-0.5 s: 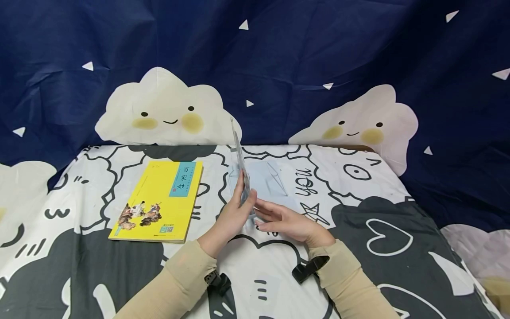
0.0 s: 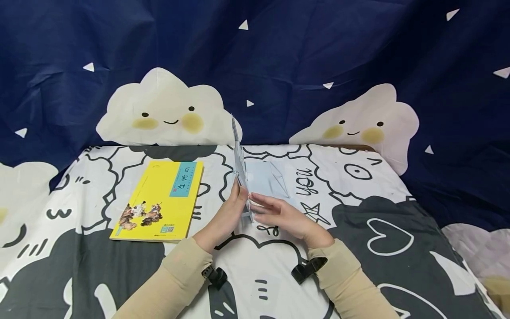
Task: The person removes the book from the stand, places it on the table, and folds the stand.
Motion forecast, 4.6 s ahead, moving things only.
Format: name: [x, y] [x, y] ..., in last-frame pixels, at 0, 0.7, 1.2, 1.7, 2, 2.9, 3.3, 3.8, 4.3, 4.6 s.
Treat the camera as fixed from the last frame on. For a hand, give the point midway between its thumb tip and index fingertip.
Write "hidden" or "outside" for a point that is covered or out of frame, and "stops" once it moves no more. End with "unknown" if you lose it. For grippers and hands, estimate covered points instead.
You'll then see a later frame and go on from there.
light blue folding book stand: [253, 180] [255, 181] [255, 181] [255, 182] [255, 182] [263, 171] [272, 173] [276, 181] [276, 189] [276, 191]
right hand: [260, 204] [296, 173] [287, 184] [280, 195] [281, 191] [284, 173] [300, 163] [316, 178] [316, 204] [317, 211]

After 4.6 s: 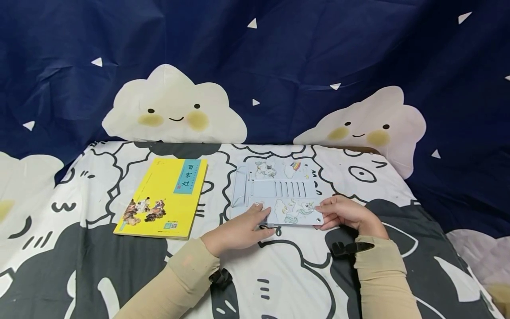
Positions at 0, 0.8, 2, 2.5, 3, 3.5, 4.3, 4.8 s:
left hand: [278, 218] [252, 186] [260, 210] [261, 210] [266, 210] [267, 210] [281, 173] [284, 167]

